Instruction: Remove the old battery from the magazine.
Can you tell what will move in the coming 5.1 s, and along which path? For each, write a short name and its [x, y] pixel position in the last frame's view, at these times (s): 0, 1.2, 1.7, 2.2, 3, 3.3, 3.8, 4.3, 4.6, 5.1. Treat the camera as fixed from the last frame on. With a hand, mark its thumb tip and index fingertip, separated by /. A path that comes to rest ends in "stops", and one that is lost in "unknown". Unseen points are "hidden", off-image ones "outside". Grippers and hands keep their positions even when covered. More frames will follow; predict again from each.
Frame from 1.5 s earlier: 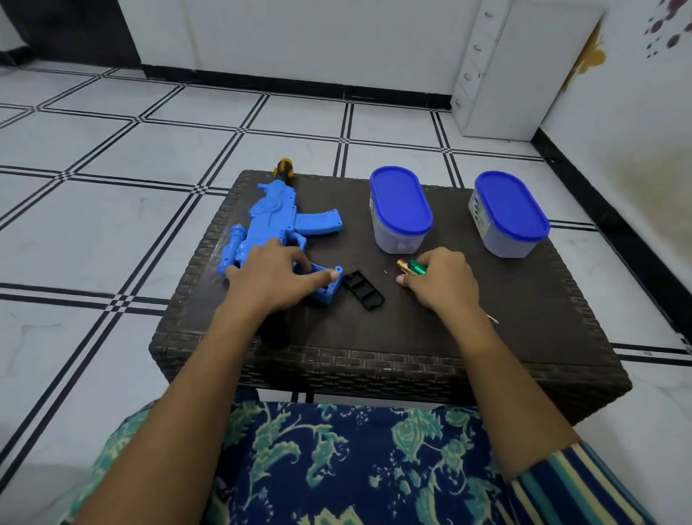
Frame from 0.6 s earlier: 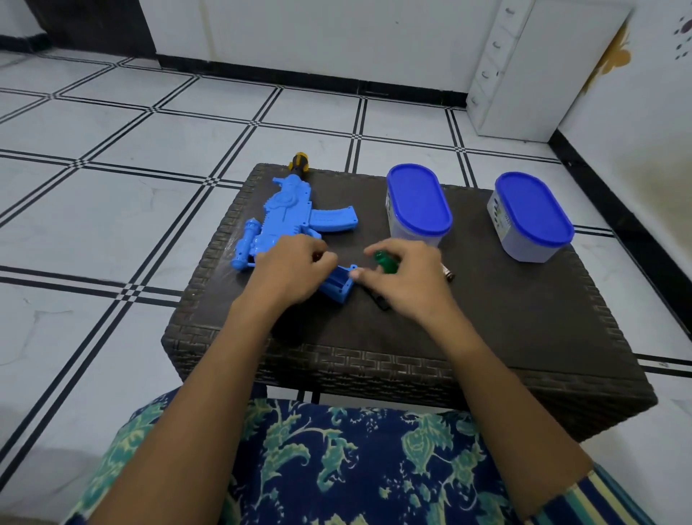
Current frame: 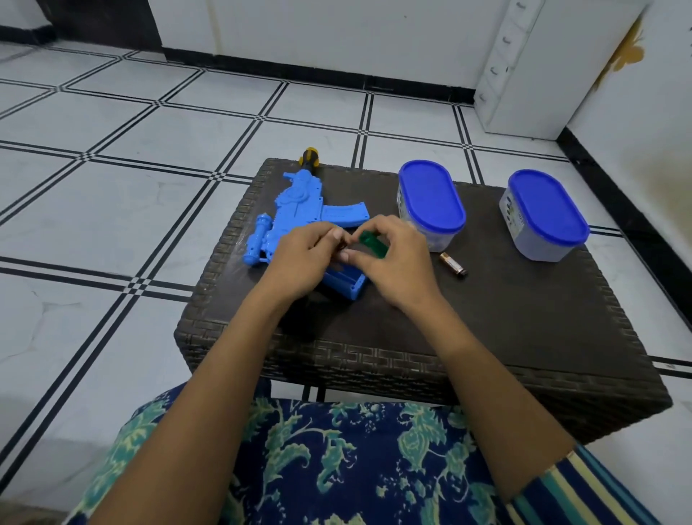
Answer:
blue toy gun: [293, 219] [303, 202] [307, 195] [290, 217] [291, 211] [290, 212] [292, 210] [291, 213] [293, 210] [285, 220]
green screwdriver: [375, 246] [357, 268] [349, 275] [352, 278] [352, 280] [350, 280] [350, 282] [354, 279] [343, 273] [447, 261]
black and orange battery: hidden hidden hidden [320, 263] hidden hidden hidden [330, 278] [368, 271] [426, 262]
left hand: [336, 231]/[353, 244] [296, 259]/[259, 195] [294, 251]/[266, 191] [288, 265]/[259, 220] [315, 261]/[315, 275] [311, 264]/[313, 273] [320, 272]/[322, 285] [303, 262]/[319, 266] [296, 268]/[332, 257] [341, 281]/[331, 257]
right hand: [341, 251]/[354, 241] [325, 261]/[337, 262] [331, 273]/[319, 245] [326, 279]/[335, 277] [343, 280]/[340, 277] [344, 281]/[338, 275] [346, 280]/[342, 279] [326, 279]/[333, 272] [311, 272]/[326, 263] [417, 269]/[442, 259]

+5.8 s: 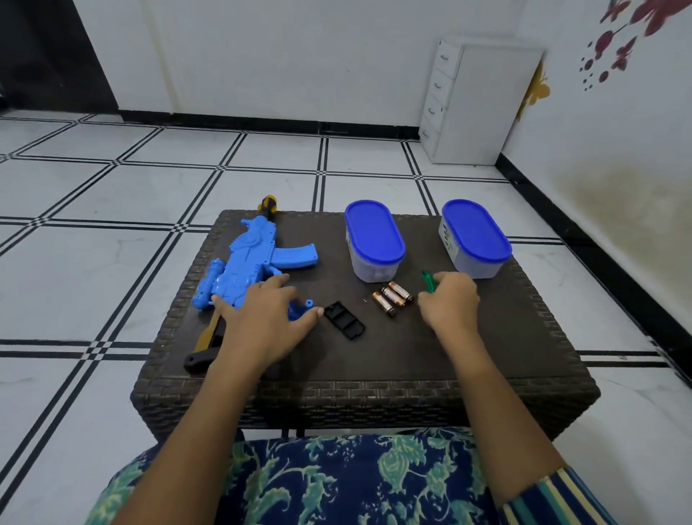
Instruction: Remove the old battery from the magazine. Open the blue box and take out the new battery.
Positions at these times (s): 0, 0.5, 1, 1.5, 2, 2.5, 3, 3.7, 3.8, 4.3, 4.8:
blue toy gun: [243, 273] [258, 267] stops
green screwdriver: [430, 284] [450, 322] stops
black and orange battery: [394, 298] [394, 298] [394, 298] [394, 298] [394, 298] [394, 298] [394, 298] [394, 298] [394, 298] [389, 291] [396, 282]
black and orange battery: [384, 303] [384, 303] [384, 303] [384, 303] [384, 303] [384, 303] [384, 303] [384, 303] [384, 303] [374, 302] [389, 280]
blue oval lid: [476, 229] [476, 229] [484, 228] [483, 226] [474, 226] [472, 225] [444, 185] [378, 216] stops
clear plastic box: [470, 255] [470, 255] [484, 268] [495, 267] [485, 259] [476, 251] [467, 243] [461, 245] stops
left hand: [322, 304]/[305, 306] [386, 279]/[384, 284] [497, 253]/[489, 240] [501, 263]/[487, 250] [505, 267]/[498, 252] [499, 257]/[499, 255] [452, 171]/[434, 171] [329, 216]/[321, 223] [338, 221]/[332, 223] [375, 305]/[396, 299] [389, 285]/[394, 271]
right hand: [426, 293]/[437, 277] [441, 287]/[467, 279] [454, 267]/[499, 258] [454, 270]/[492, 268] [449, 276]/[485, 272] [456, 276]/[485, 264] [445, 273]/[482, 263] [443, 278]/[504, 265] [453, 266]/[496, 264] [389, 293]/[404, 289] [397, 283]/[412, 283]

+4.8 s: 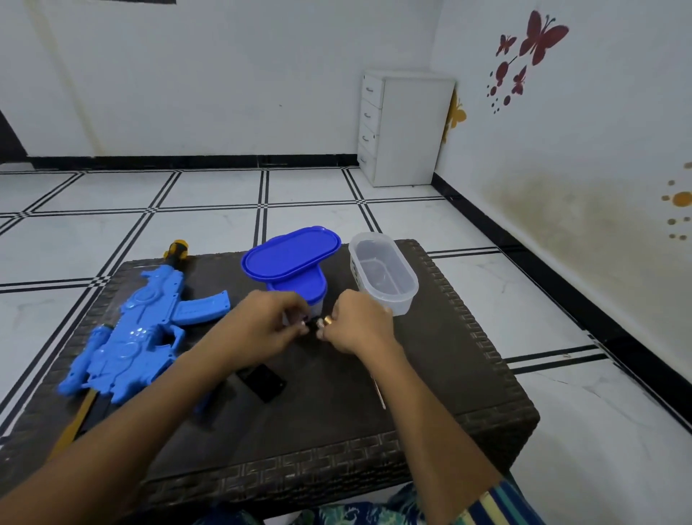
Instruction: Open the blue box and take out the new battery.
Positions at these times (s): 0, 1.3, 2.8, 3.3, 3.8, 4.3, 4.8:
blue oval lid: [291, 252] [310, 238] [387, 265] [382, 270] [383, 271] [383, 278] [383, 278]
clear plastic box: [383, 273] [379, 264] [388, 305] [381, 309] [382, 302] stops
clear plastic box: [313, 306] [313, 306] [313, 306] [313, 306] [313, 306] [297, 311] [288, 309]
left hand: [306, 329]/[311, 313] [289, 222]/[274, 213] [366, 276]/[361, 290] [352, 238]/[346, 242] [352, 220]/[336, 227] [284, 244]/[276, 242] [253, 220]/[281, 260]
right hand: [318, 325]/[334, 322] [389, 244]/[383, 264] [403, 267]/[411, 282] [389, 241]/[397, 246] [390, 240]/[393, 232] [290, 241]/[304, 247] [290, 237]/[299, 239]

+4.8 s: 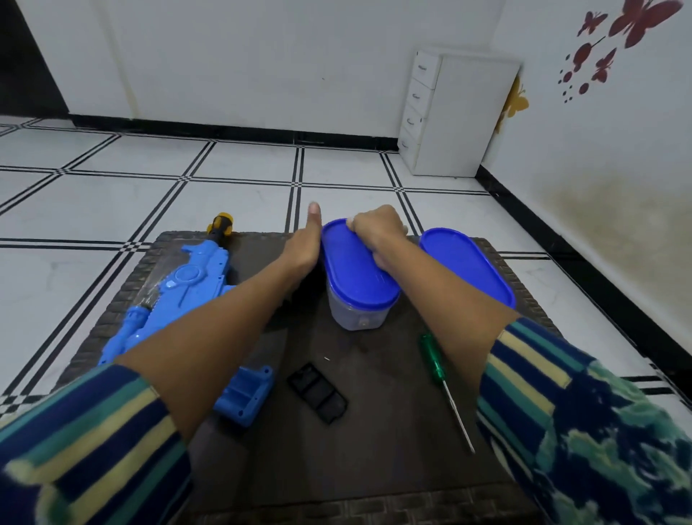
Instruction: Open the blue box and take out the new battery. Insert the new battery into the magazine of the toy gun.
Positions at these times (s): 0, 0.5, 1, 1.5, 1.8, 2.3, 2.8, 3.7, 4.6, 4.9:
blue toy gun: [176, 303] [176, 303] [176, 303] [176, 303] [176, 303] [176, 303] [176, 303] [176, 303] [176, 303] [169, 319]
blue oval lid: [358, 263] [382, 229] [638, 255] [602, 286] [529, 274] [502, 274] [475, 281] stops
clear plastic box: [357, 310] [359, 307] [488, 353] [488, 353] [488, 353] [442, 282] [342, 291] [309, 333] stops
red battery: hidden hidden hidden hidden hidden hidden hidden [265, 282] [212, 354] [223, 390]
left hand: [315, 198]/[339, 247] [329, 235]/[325, 250] [425, 271]/[406, 203] [436, 247]/[458, 238] [453, 276]/[464, 259] [394, 283]/[377, 270] [345, 319]/[351, 283] [205, 315]/[219, 298] [199, 343]/[201, 344] [172, 360]/[183, 353]
right hand: [350, 222]/[358, 225] [375, 156]/[380, 156] [520, 166]/[525, 167] [534, 271]/[526, 257] [504, 286]/[524, 267] [486, 265]/[486, 252] [347, 292]/[348, 285] [269, 255]/[284, 250] [226, 376]/[225, 353] [253, 384]/[239, 388]

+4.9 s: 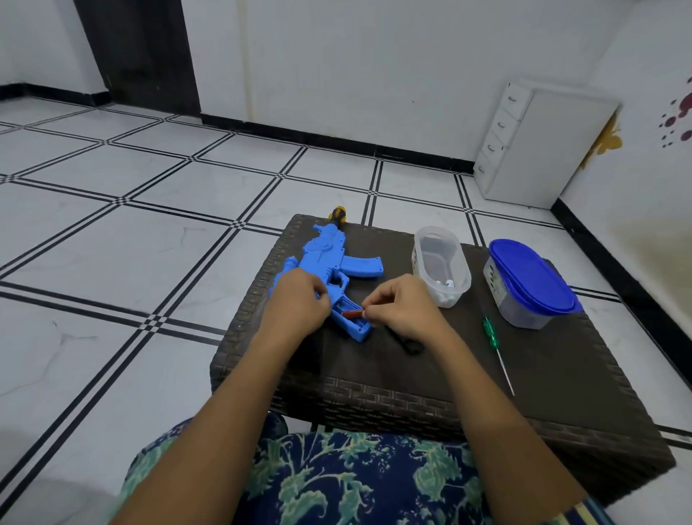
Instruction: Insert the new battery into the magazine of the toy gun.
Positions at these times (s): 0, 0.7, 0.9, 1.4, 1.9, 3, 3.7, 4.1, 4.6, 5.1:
blue toy gun: [319, 267] [320, 267] [321, 263] [322, 261] [328, 268] [337, 272] stops
white battery: hidden hidden hidden hidden hidden [445, 252] [366, 330] [350, 327] stops
right hand: [370, 315]/[363, 314] [366, 301]/[350, 300] [367, 296]/[350, 298] [346, 306]/[335, 290] [348, 313]/[334, 309] [454, 238]/[451, 228] [358, 332]/[363, 315] [342, 314]/[357, 310] [337, 320]/[339, 321] [343, 342]/[338, 336]

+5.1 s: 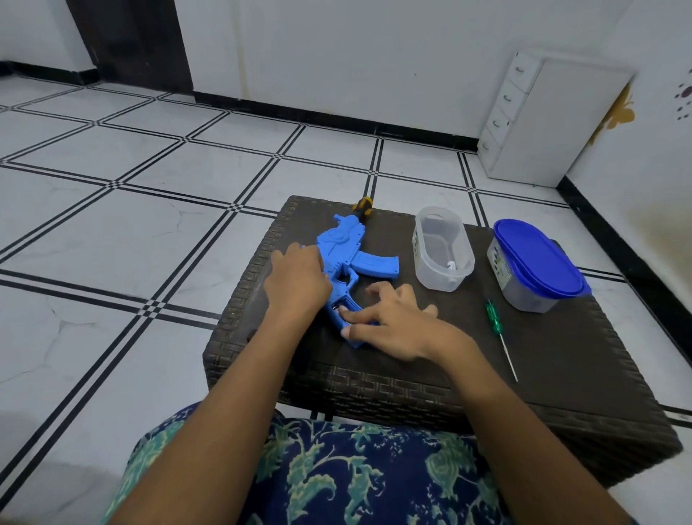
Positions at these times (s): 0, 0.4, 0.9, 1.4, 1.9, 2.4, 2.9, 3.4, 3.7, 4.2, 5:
right hand: [341, 328]/[336, 322] [332, 340]/[334, 316] [358, 312]/[346, 317] [360, 320]/[342, 311] [348, 324]/[349, 329] [360, 319]/[346, 309] [354, 325]/[345, 305] [355, 324]/[345, 310] [351, 297]/[342, 305] [359, 309]/[368, 307] [343, 303]/[343, 297]

